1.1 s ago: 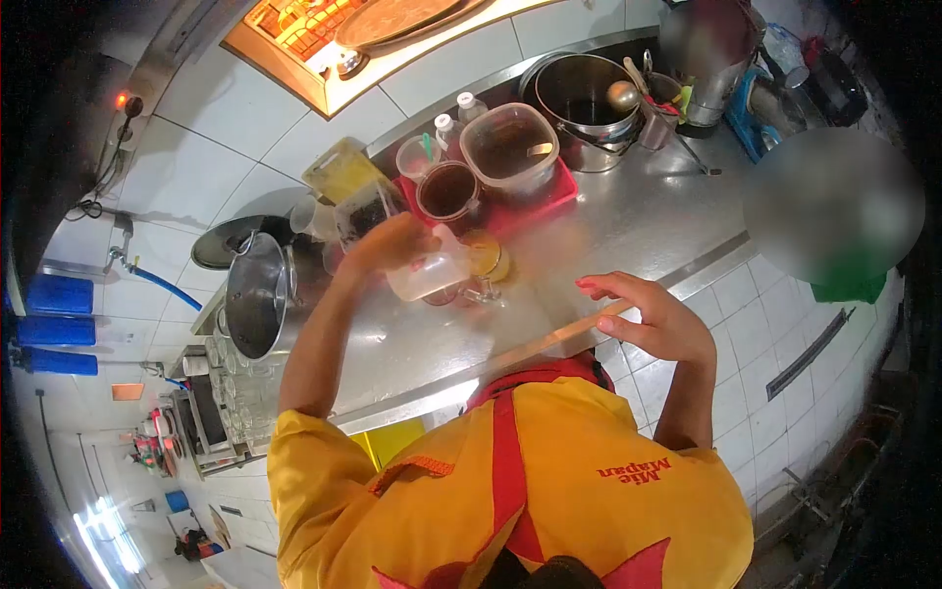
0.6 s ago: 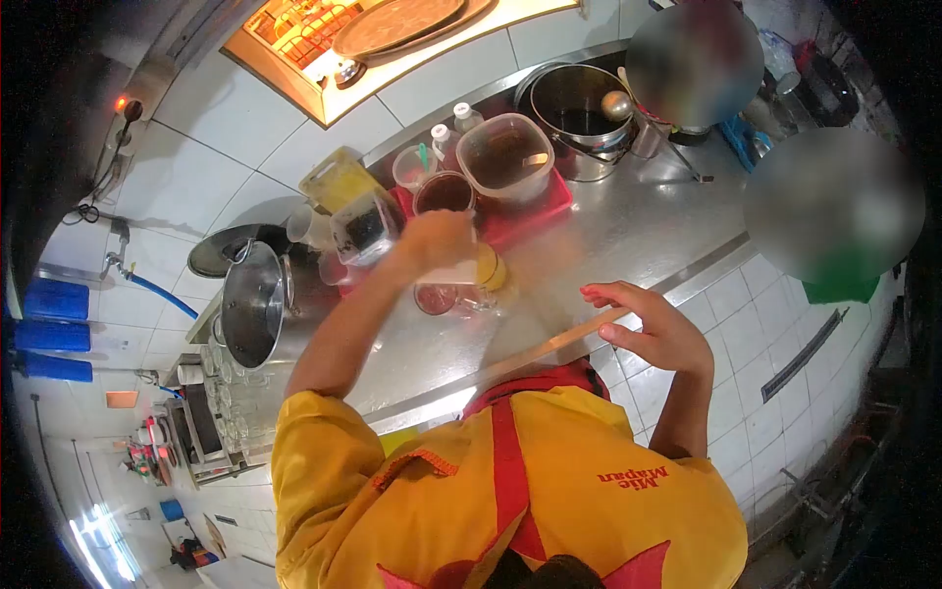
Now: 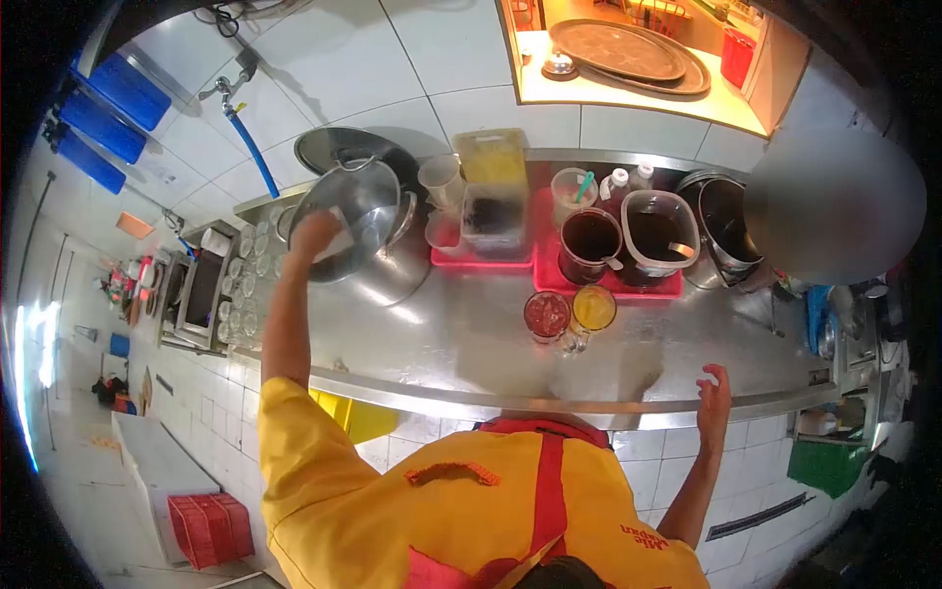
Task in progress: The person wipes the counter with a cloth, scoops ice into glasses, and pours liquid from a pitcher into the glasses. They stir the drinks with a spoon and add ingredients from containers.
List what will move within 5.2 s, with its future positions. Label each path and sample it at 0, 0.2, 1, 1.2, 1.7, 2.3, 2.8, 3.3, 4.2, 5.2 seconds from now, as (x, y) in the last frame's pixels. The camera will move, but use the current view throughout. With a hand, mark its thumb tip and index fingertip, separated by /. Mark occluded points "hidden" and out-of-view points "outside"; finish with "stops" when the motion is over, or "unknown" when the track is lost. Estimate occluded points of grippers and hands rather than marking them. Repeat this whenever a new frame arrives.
translucent plastic measuring jug: (337, 236) (373, 226) (402, 247) (503, 299) (556, 311) (512, 298) (440, 242) (440, 223) (442, 234) (442, 234)
left hand: (336, 229)/(330, 227) (361, 243)/(359, 242) (359, 244)/(375, 252) (468, 277)/(474, 279) (581, 289)/(559, 290) (476, 287)/(489, 295) (433, 274)/(439, 275) (438, 248)/(440, 250) (454, 426)/(464, 445) (436, 446)/(444, 458)
right hand: (708, 376)/(706, 369) (710, 389)/(706, 387) (708, 365)/(701, 366) (710, 370)/(702, 370) (730, 401)/(720, 399) (723, 397)/(711, 398) (655, 367)/(650, 369) (669, 375)/(664, 376) (796, 254)/(798, 251) (803, 243)/(808, 241)

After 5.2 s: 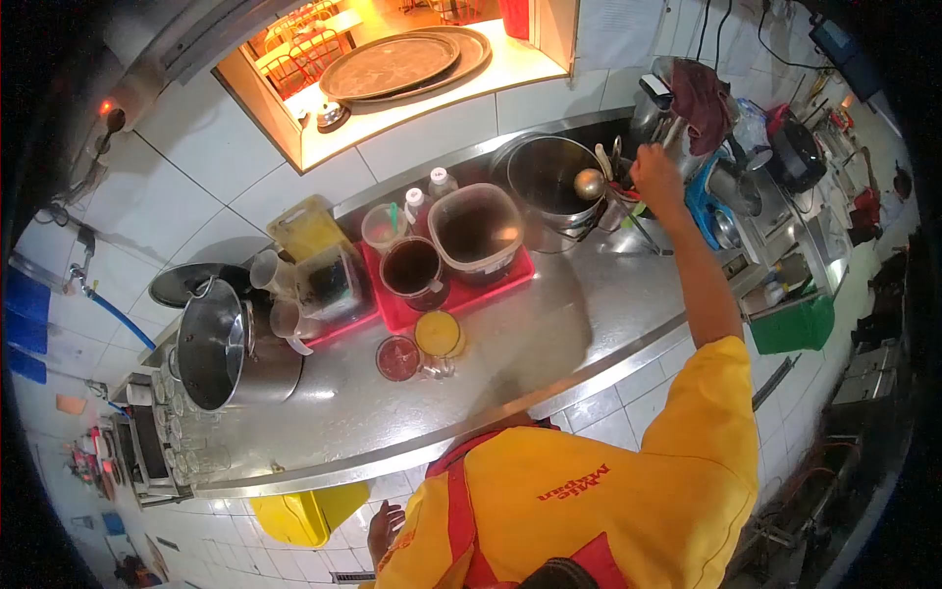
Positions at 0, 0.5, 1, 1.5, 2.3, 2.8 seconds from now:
metal stirring spoon: hidden (492, 285) (443, 327) stops
left hand: (383, 503)/(398, 509) (388, 502)/(401, 504) (398, 515)/(410, 517) stops
right hand: (637, 161)/(643, 157) (535, 243)/(523, 244) (440, 326)/(446, 322) (443, 321)/(449, 322) (439, 317)/(447, 314) (443, 324)/(451, 323)

